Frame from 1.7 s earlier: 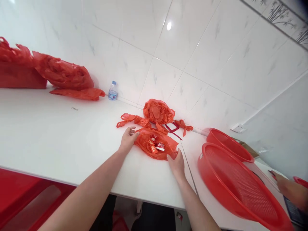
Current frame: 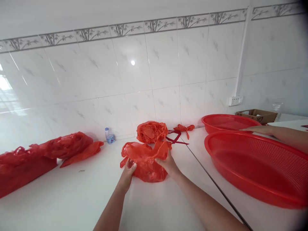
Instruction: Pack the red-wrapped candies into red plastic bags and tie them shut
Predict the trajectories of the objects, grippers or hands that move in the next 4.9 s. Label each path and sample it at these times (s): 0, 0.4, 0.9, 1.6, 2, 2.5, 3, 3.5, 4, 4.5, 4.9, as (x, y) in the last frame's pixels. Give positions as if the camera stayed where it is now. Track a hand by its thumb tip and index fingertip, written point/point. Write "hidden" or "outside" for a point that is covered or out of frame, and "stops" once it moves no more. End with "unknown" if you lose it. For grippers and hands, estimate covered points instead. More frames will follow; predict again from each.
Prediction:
red plastic bag: (148, 164) (157, 168) (160, 170) (159, 171) (162, 168) (161, 171) (162, 171) (163, 174) (162, 179) (164, 181) (164, 181)
left hand: (137, 162)/(135, 155) (143, 157)/(143, 155) (147, 160)/(148, 159) (148, 159)/(150, 157) (152, 159)/(152, 157) (150, 160)/(151, 157) (149, 159)/(150, 162) (150, 159)/(150, 161) (153, 158)/(151, 166) (162, 164)/(160, 159) (157, 159)/(163, 159)
right hand: (156, 159)/(160, 145) (168, 153)/(165, 152) (169, 153)/(166, 152) (167, 155)/(166, 153) (171, 157)/(168, 153) (168, 157)/(165, 154) (170, 153)/(169, 156) (167, 155)/(170, 161) (162, 157)/(157, 156) (163, 157)/(165, 163) (161, 158)/(160, 161)

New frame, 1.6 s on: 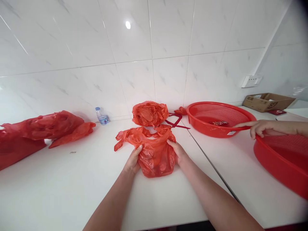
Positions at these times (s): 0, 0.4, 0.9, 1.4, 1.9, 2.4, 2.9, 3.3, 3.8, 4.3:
red plastic bag: (156, 157) (160, 154) (158, 157) (159, 158) (160, 161) (159, 167) (161, 169) stops
left hand: (144, 145)/(146, 142) (148, 144)/(149, 141) (146, 146)/(147, 142) (145, 145)/(146, 147) (146, 144)/(146, 146) (150, 144)/(147, 152) (160, 151)/(158, 144) (155, 145)/(161, 145) (153, 146)/(156, 144) (151, 144)/(154, 143)
right hand: (166, 141)/(164, 138) (170, 142)/(167, 138) (167, 143)/(164, 140) (170, 139)/(168, 142) (166, 141)/(169, 148) (160, 144)/(155, 141) (161, 143)/(163, 150) (159, 144)/(158, 147) (162, 145)/(162, 147) (161, 153)/(160, 149)

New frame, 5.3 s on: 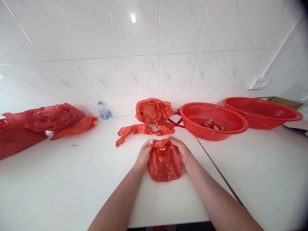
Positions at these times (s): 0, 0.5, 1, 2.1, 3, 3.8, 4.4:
red plastic bag: (164, 164) (160, 153) (160, 154) hidden (81, 148) stops
red plastic bag: (166, 128) (166, 128) (166, 128) (166, 128) (168, 129) (169, 140) (161, 148)
left hand: (154, 141)/(160, 142) (138, 136)/(140, 136) (135, 136)/(138, 136) unknown

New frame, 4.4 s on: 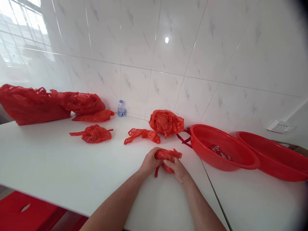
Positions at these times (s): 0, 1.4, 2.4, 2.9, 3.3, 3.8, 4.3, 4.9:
red plastic bag: (167, 158) (161, 157) (171, 156) (168, 162) (168, 158) (167, 165) (166, 161) (165, 154)
right hand: (166, 159)/(163, 157) (169, 161)/(169, 155) (213, 163)/(220, 159) (166, 159)/(169, 152) unknown

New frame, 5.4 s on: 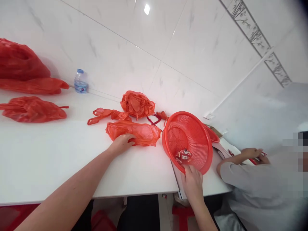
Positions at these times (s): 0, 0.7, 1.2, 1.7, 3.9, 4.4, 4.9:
red plastic bag: (135, 133) (136, 134) (140, 138) (138, 145) (137, 138) (134, 138) (132, 138)
red plastic colander basket: (187, 143) (195, 157) stops
bunch of red-wrapped candies: (183, 156) (191, 165) (189, 156) (186, 147) (134, 137) stops
left hand: (134, 143)/(137, 140) (122, 125)/(111, 115) (117, 126)/(115, 124) (114, 123)/(112, 126) (110, 120)/(112, 122) (111, 121)/(113, 122) (113, 120)/(115, 122)
right hand: (184, 170)/(183, 165) (193, 169)/(189, 155) (180, 160)/(176, 162) (185, 148)/(184, 150) unknown

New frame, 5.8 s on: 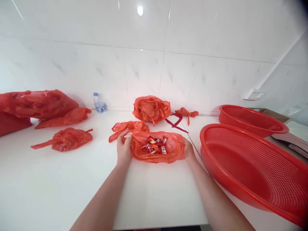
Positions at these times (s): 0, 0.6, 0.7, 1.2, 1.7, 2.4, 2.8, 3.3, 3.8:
red plastic bag: (157, 147) (155, 147) (155, 146) (156, 146) (154, 147) (153, 138) (156, 140) (155, 144) (160, 140)
bunch of red-wrapped candies: (154, 146) (158, 144) (159, 143) (159, 144) (156, 145) (154, 139) hidden hidden hidden
left hand: (131, 136)/(128, 132) (155, 149)/(159, 146) (154, 147)/(157, 146) (155, 146)/(156, 140) (132, 149)/(119, 138) (127, 120)/(127, 120) (120, 108)/(119, 106) (138, 147)/(131, 131) (143, 127)/(143, 127)
right hand: (179, 140)/(177, 142) (177, 137)/(177, 142) (177, 133)/(179, 140) (176, 132)/(177, 138) (182, 131)/(179, 136) (178, 114)/(176, 120) (196, 116)/(194, 112) (177, 140)/(174, 127) (181, 125)/(177, 125)

